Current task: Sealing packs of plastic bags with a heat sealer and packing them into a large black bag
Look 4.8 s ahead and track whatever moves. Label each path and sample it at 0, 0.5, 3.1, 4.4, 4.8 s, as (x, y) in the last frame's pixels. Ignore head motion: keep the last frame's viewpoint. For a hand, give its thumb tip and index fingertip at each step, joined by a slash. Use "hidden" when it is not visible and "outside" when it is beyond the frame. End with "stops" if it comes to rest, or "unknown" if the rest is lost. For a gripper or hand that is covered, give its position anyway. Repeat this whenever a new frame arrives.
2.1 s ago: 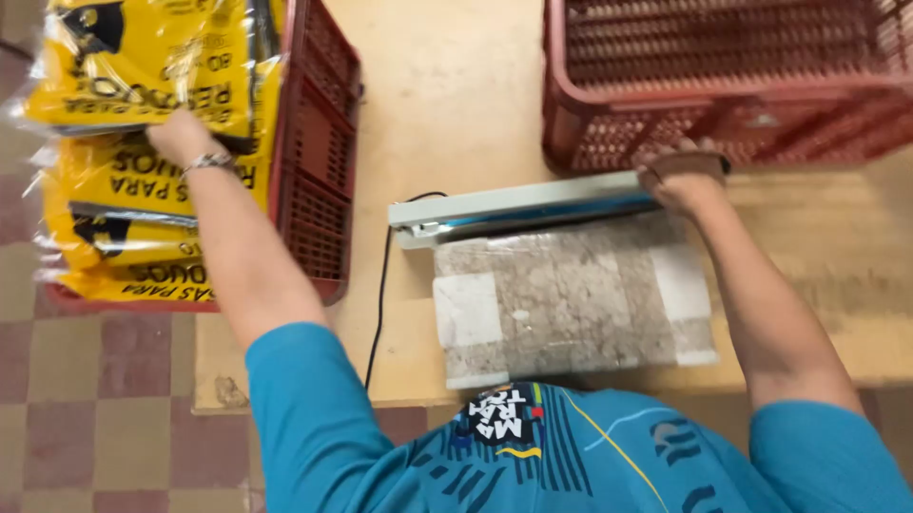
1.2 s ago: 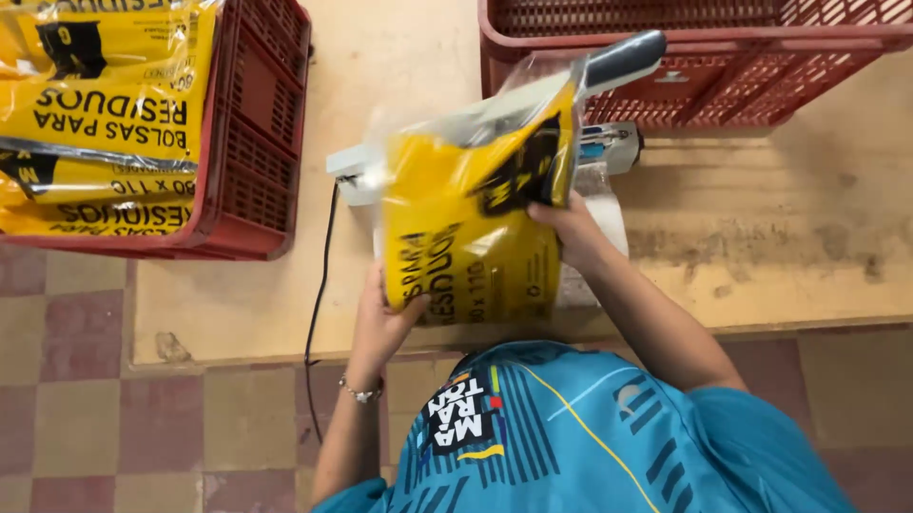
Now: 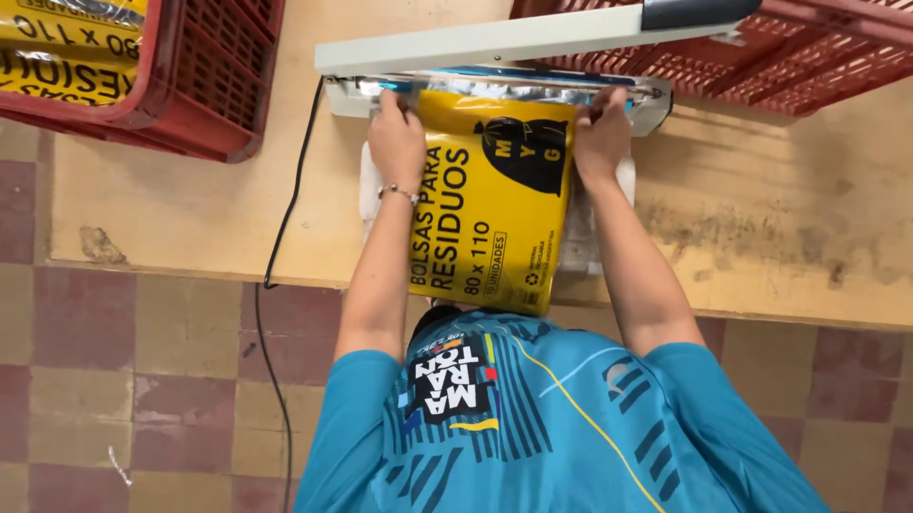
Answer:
white heat sealer with black-handled lever: (531, 37) (526, 43) (515, 85) (549, 28) (549, 28)
yellow pack of trash bags: (489, 200) (497, 192) (502, 205) (589, 195) outside
yellow pack of trash bags: outside outside outside (346, 6) (488, 204)
left hand: (404, 114)/(401, 106) (409, 109)/(399, 95) outside (182, 85)/(163, 69) (372, 233)/(346, 233)
right hand: (587, 106)/(598, 105) (550, 28)/(551, 49) (531, 47)/(545, 81) (646, 204)/(672, 180) outside

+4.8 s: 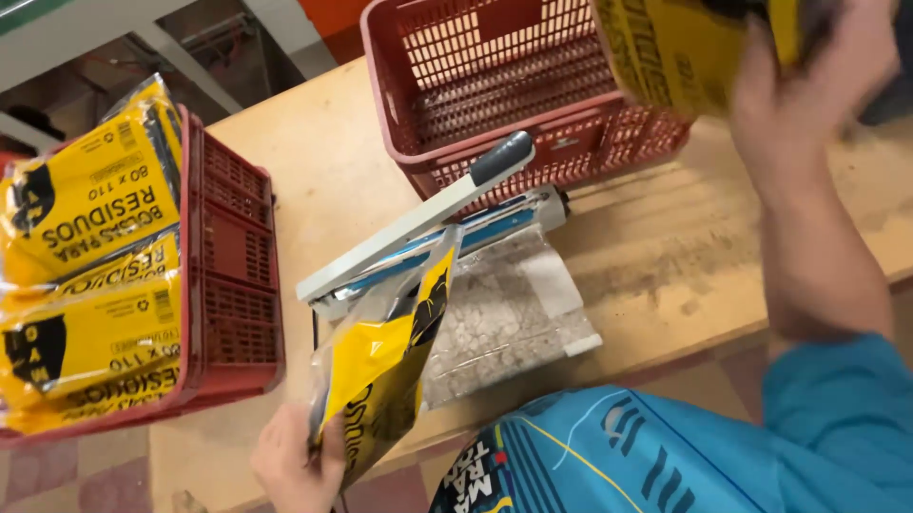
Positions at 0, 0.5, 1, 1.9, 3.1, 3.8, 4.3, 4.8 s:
white heat sealer with black-handled lever: (421, 221) (421, 221) (421, 221) (421, 221) (427, 237) (432, 239) (441, 241) (420, 215)
yellow pack of trash bags: (706, 50) (471, 130) stops
yellow pack of trash bags: (382, 363) (447, 349) (469, 324) (478, 323) (458, 323) (472, 329) stops
yellow pack of trash bags: (88, 342) (88, 342) (88, 342) (88, 342) (88, 342) (95, 330) (111, 338) (69, 396)
left hand: (333, 415)/(317, 423) (384, 424)/(366, 397) (411, 328)/(403, 327) (379, 280)/(382, 288) (363, 281)/(362, 289) (137, 309)/(122, 302) (81, 351)/(79, 340) outside
right hand: (755, 24)/(825, 2) (484, 25)/(490, 27) (505, 256)/(510, 263) (503, 215)/(514, 217) (415, 231)/(436, 226) (420, 232)/(446, 230) (429, 219)/(454, 230) (431, 228)/(436, 236)

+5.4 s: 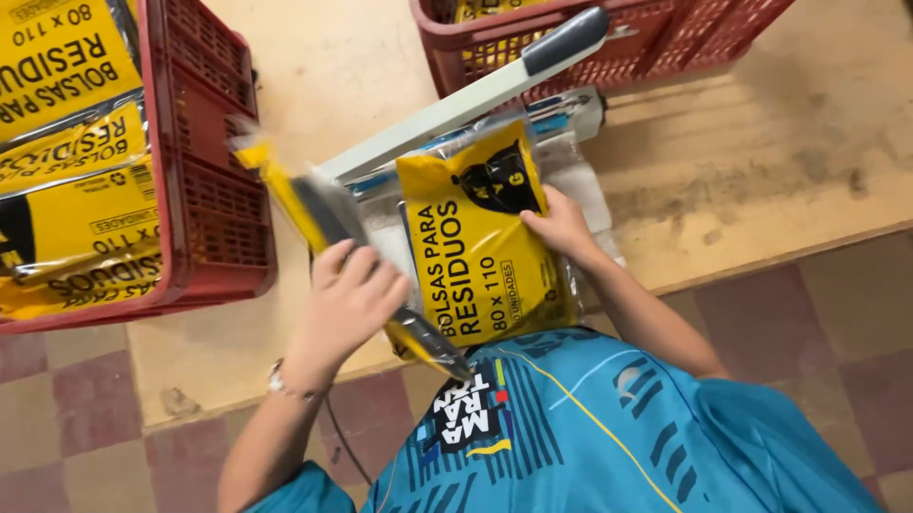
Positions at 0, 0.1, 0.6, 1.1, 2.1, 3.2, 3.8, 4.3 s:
white heat sealer with black-handled lever: (456, 111) (456, 111) (456, 111) (456, 111) (456, 111) (447, 110) (448, 141) (457, 144)
yellow pack of trash bags: (485, 235) (509, 229) (791, 43) outside stops
yellow pack of trash bags: (349, 256) (412, 263) (489, 237) (494, 242) (487, 259) (484, 241) (481, 244) (485, 249)
left hand: (399, 267)/(392, 282) (444, 259)/(435, 272) (560, 244)/(563, 240) (442, 253)/(399, 246) (390, 207)/(389, 209) (384, 181)/(385, 198) (386, 188)/(383, 196) (140, 169)/(141, 183)
right hand: (520, 214)/(532, 203) (550, 208)/(560, 196) (875, 29)/outside outside (521, 157)/(521, 149) (439, 110)/(446, 118) (434, 119)/(462, 134) (449, 120)/(468, 133)

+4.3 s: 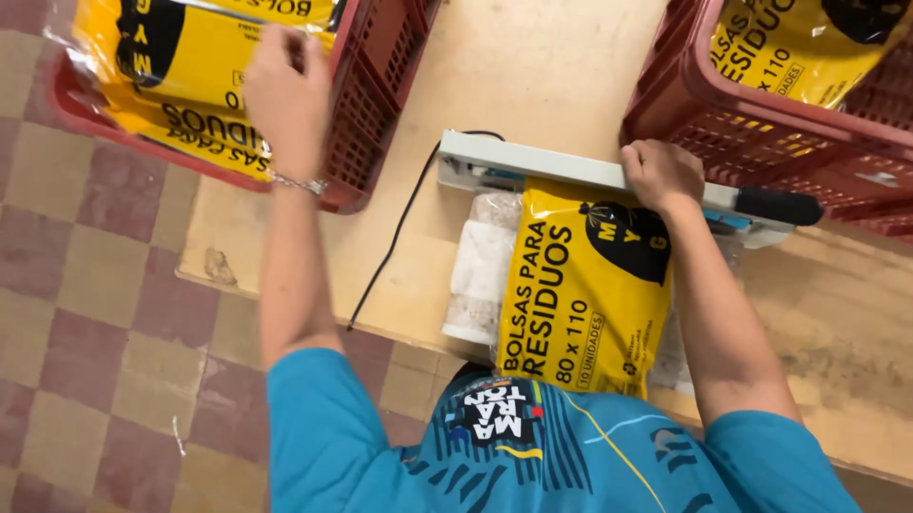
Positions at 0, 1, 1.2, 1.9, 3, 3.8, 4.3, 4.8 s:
white heat sealer with black-handled lever: (616, 175) (620, 187) (625, 188) (657, 142) stops
yellow pack of trash bags: (588, 288) (588, 288) (588, 288) (584, 291) outside (806, 70) stops
yellow pack of trash bags: hidden outside outside (438, 348) outside (571, 310) (572, 296) (589, 291)
left hand: (315, 40)/(307, 55) outside outside (306, 256)/(281, 192) (620, 432)/(572, 447) (528, 245)/(501, 237) (514, 193)/(507, 196) (519, 190)/(511, 190)
right hand: (628, 150)/(634, 170) (628, 155)/(633, 177) (631, 152)/(634, 173) (635, 266)/(674, 265) outside (642, 230)/(656, 223) (687, 207)/(683, 204) (699, 197)/(711, 199)

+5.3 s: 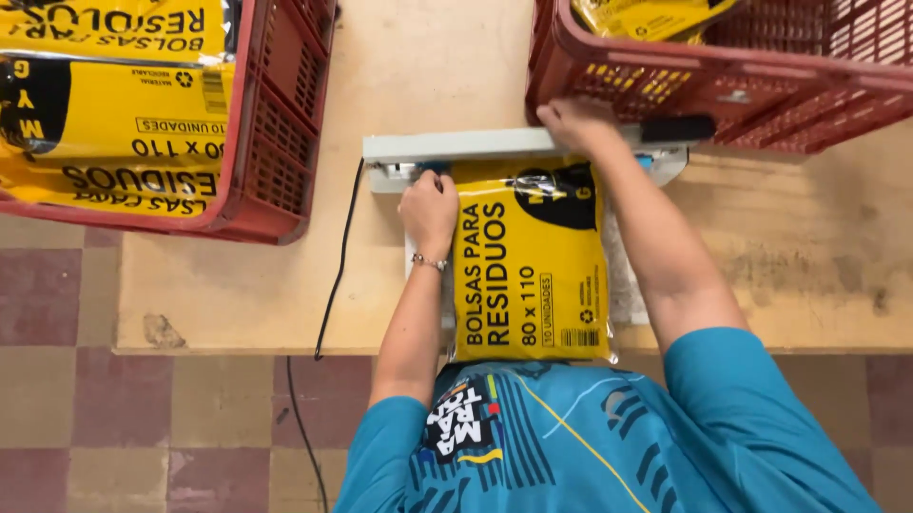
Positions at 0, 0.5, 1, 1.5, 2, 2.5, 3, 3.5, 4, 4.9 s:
white heat sealer with black-handled lever: (535, 140) (528, 157) (529, 162) (530, 159) (561, 129) (550, 127) stops
yellow pack of trash bags: (531, 259) (528, 267) (529, 264) (531, 266) (539, 261) (642, 285) (710, 284) (731, 248) (738, 255) (770, 263)
yellow pack of trash bags: outside outside outside outside outside hidden hidden hidden outside (196, 5)
left hand: (441, 178)/(442, 192) (477, 217)/(455, 229) (488, 234)/(459, 228) (494, 226)/(469, 236) (494, 249)/(481, 245) (601, 262)/(596, 253) (690, 245)/(685, 228) (177, 112)/(172, 107) (229, 57)/(166, 11) (138, 121)/(129, 134)
right hand: (538, 107)/(555, 131) (536, 118)/(550, 141) (538, 122)/(550, 145) (542, 119)/(557, 145) (585, 118)/(568, 121) (700, 215)/(709, 235) (758, 270)/(760, 257) (794, 257)/(815, 261) (768, 279)/(777, 270) (519, 274)/(502, 280)

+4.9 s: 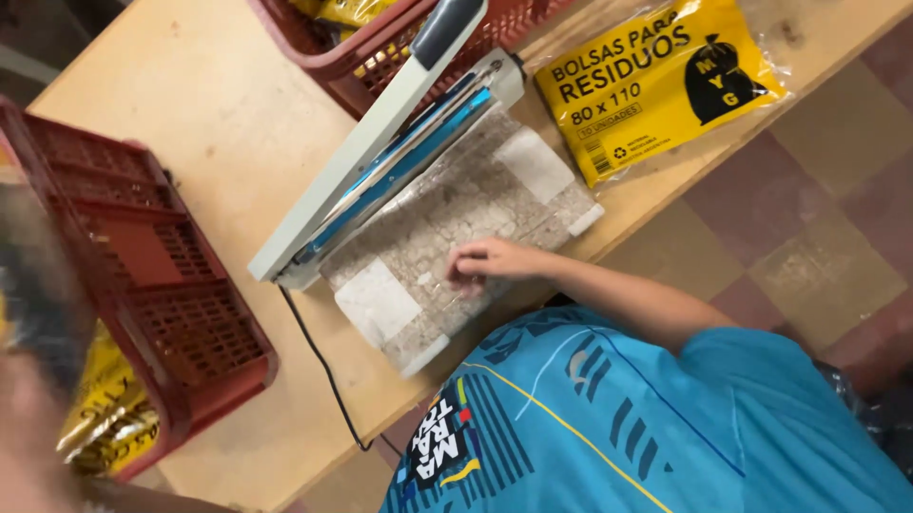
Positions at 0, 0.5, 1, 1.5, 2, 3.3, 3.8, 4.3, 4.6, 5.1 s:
white heat sealer with black-handled lever: (371, 140) (371, 140) (371, 140) (371, 140) (371, 140) (390, 155) stops
yellow pack of trash bags: (36, 278) (410, 284) (473, 241) (468, 238) (466, 232) (470, 233) (461, 232) (459, 228) (457, 227) (463, 232)
left hand: (63, 399)/(66, 413) (460, 340)/(443, 321) (406, 249)/(390, 247) (350, 222)/(355, 227) (348, 237)/(340, 234) (349, 231)/(354, 240) (377, 234)/(361, 240) (396, 230)/(382, 245) (407, 234)/(394, 256) (415, 240)/(398, 259)
right hand: (455, 263)/(448, 277) (417, 256)/(412, 227) (484, 167)/(500, 152) (472, 108)/(464, 112) (460, 101)/(465, 103) (372, 127)/(416, 129) (383, 157)/(409, 130) (385, 159)/(413, 133) (383, 160)/(418, 134) (377, 157)/(411, 134)

